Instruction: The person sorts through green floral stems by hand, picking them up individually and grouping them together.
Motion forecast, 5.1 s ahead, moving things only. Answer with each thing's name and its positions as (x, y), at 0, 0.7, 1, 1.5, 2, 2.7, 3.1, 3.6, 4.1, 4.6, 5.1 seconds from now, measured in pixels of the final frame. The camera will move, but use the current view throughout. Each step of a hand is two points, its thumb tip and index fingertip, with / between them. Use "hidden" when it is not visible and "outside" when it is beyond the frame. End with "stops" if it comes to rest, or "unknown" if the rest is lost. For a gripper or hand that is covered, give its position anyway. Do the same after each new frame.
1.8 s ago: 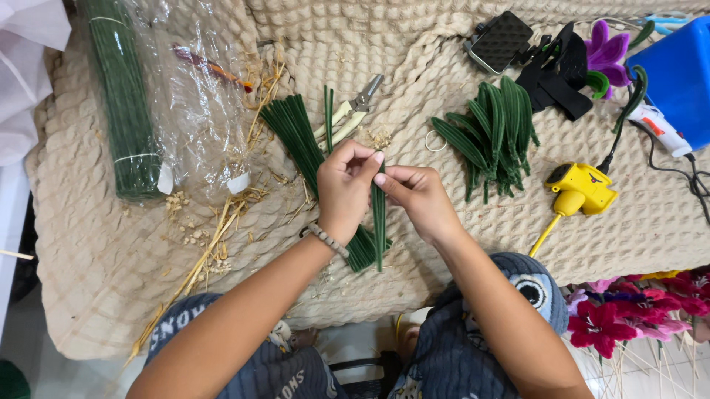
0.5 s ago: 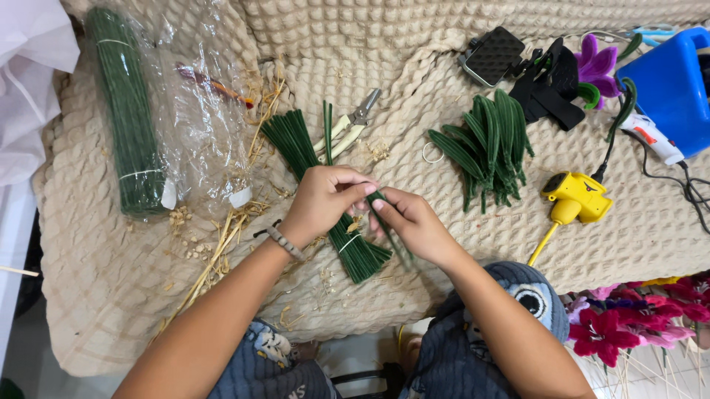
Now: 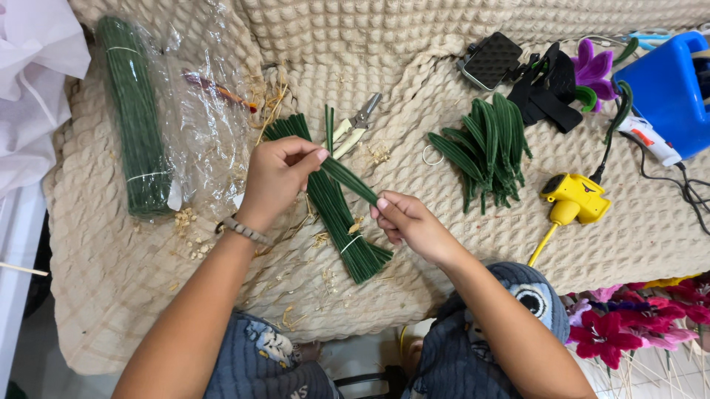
green pipe-cleaner leaf: (348, 180) (341, 219) (368, 253) (387, 239) (382, 236) (397, 216) (396, 212) (354, 164) (362, 169) (363, 167) (344, 185)
left hand: (320, 157)/(325, 153) (357, 188)/(368, 206) (390, 226)/(394, 239) (400, 214)/(408, 226) (398, 229)/(406, 235) (399, 224)/(411, 234) (401, 222)/(407, 235) (372, 176)/(384, 178) (375, 176)/(387, 175) (374, 187)/(381, 173) (335, 180)/(346, 162)
right hand: (381, 200)/(376, 216) (385, 196)/(381, 193) (370, 209)/(368, 207) (386, 192)/(384, 192) (380, 196)/(381, 192) (399, 177)/(399, 176) (400, 171)/(397, 167) (365, 199)/(367, 195) (370, 200)/(364, 199) (369, 207)/(365, 219) (376, 210)/(377, 226)

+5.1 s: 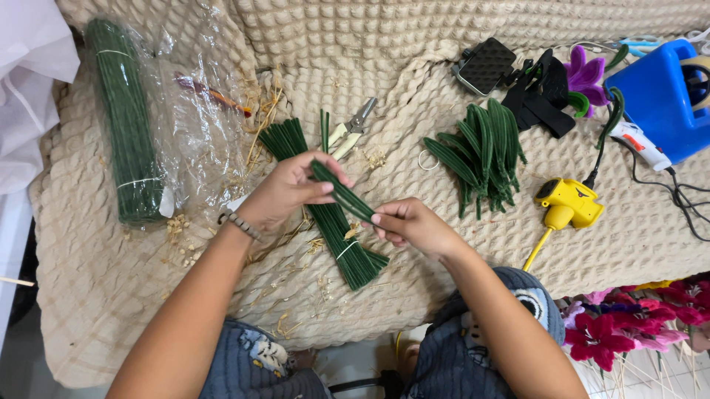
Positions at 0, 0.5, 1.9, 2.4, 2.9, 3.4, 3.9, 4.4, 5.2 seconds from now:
green pipe-cleaner leaf: (342, 193) (367, 202) (376, 182) (353, 212) (334, 224) (345, 215) (314, 222) (342, 207) (323, 240)
left hand: (332, 188)/(343, 170) (349, 210)/(360, 192) (347, 194)/(353, 176) (355, 217)/(359, 226) (357, 214)/(360, 224) (357, 220)/(357, 230) (355, 216)/(369, 209) (369, 213)/(367, 217) (359, 208)/(363, 205)
right hand: (374, 218)/(375, 234) (407, 204)/(399, 212) (410, 179)/(412, 172) (361, 214)/(360, 203) (364, 213)/(358, 197) (368, 214)/(364, 213) (370, 220)/(370, 235) (387, 209)/(385, 218) (373, 212)/(363, 207)

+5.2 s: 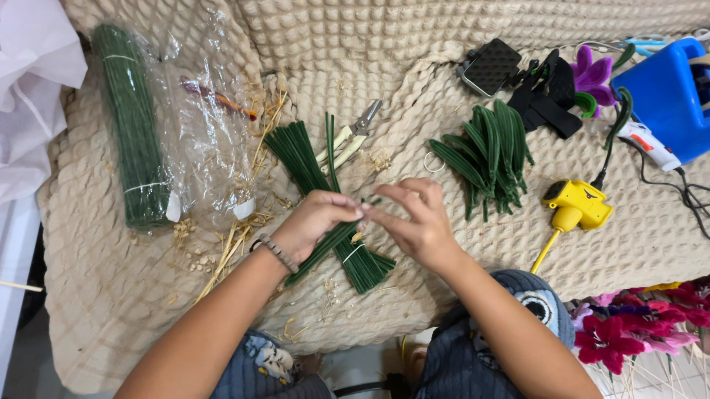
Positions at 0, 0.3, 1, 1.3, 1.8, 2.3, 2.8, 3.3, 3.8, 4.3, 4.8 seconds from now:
green pipe-cleaner leaf: (327, 244) (317, 249) (350, 220) (319, 247) (297, 219) (344, 219) (360, 244) (330, 250) (343, 241) (367, 193) (398, 194)
left hand: (364, 211)/(367, 209) (360, 229)/(361, 233) (363, 225)/(361, 227) (357, 229)/(362, 231) (363, 223)/(371, 226) (366, 224)/(364, 226) (367, 207)/(371, 200) (368, 229)/(366, 230) (354, 214)/(356, 213) (335, 181)/(334, 176) (360, 227)/(366, 221)
right hand: (377, 216)/(368, 210) (366, 226)/(364, 223) (370, 218)/(367, 227) (366, 227)/(365, 226) (378, 220)/(379, 233) (370, 226)/(373, 238) (366, 220)/(365, 212) (370, 221)/(371, 220) (367, 214)/(360, 204) (397, 196)/(391, 185) (427, 171)/(420, 162)

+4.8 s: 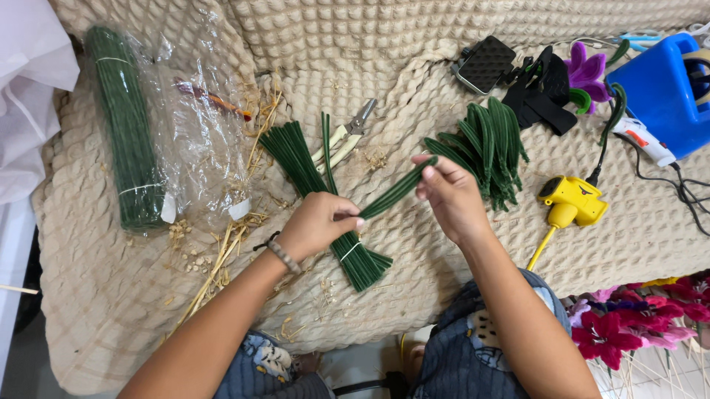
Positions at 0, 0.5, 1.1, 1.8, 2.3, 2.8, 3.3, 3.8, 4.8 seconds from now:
green pipe-cleaner leaf: (394, 193) (411, 177) (411, 202) (342, 160) (330, 165) (322, 180) (317, 181) (327, 176) (330, 184)
left hand: (357, 226)/(363, 220) (381, 224)/(387, 220) (390, 245)/(393, 239) (372, 200)/(377, 187) (355, 187)/(360, 179) (318, 157)/(321, 149) (293, 143)/(301, 142) (293, 140)/(304, 129) (311, 179)/(312, 161)
right hand: (423, 170)/(416, 161) (370, 209)/(374, 239) (419, 165)/(399, 176) (367, 213)/(365, 236) (356, 217)/(352, 239) (350, 223)/(344, 244) (346, 226)/(341, 246) (359, 219)/(348, 237) (370, 216)/(367, 239)

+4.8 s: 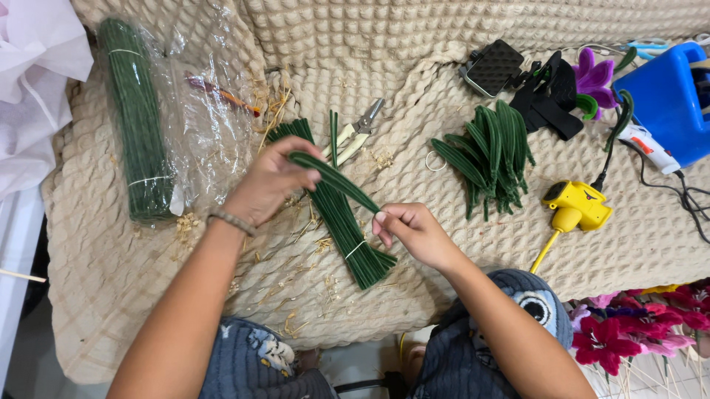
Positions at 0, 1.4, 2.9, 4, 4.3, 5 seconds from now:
green pipe-cleaner leaf: (337, 181) (343, 164) (334, 173) (335, 187) (334, 168) (340, 173)
left hand: (319, 176)/(320, 158) (378, 198)/(377, 182) (364, 191)/(364, 181) (317, 156)/(321, 151) (362, 193)/(361, 182) (363, 193)/(362, 184)
right hand: (376, 214)/(372, 237) (370, 213)/(370, 238) (370, 209)/(372, 209) (372, 224)/(380, 227) (377, 207)/(385, 209) (367, 224)/(372, 230)

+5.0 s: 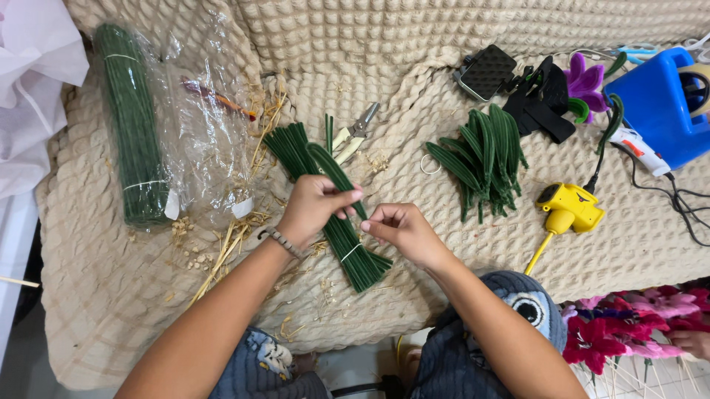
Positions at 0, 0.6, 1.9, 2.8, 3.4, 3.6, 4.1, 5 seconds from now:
pair of green pipe-cleaner stems: (328, 135) (328, 135) (328, 135) (358, 149) (357, 171) (348, 181) (343, 183) (339, 228)
left hand: (359, 196)/(359, 187) (307, 151)/(308, 145) (332, 195)/(338, 196) (347, 234)/(353, 228) (352, 183)/(358, 171) (353, 185)/(353, 178) (349, 190)/(350, 185) (346, 219)/(350, 220)
right hand: (363, 227)/(368, 233) (355, 235)/(360, 242) (426, 181)/(435, 175) (353, 213)/(355, 209) (355, 215)/(359, 215) (343, 225)/(347, 223) (344, 228)/(347, 225) (353, 217)/(354, 218)

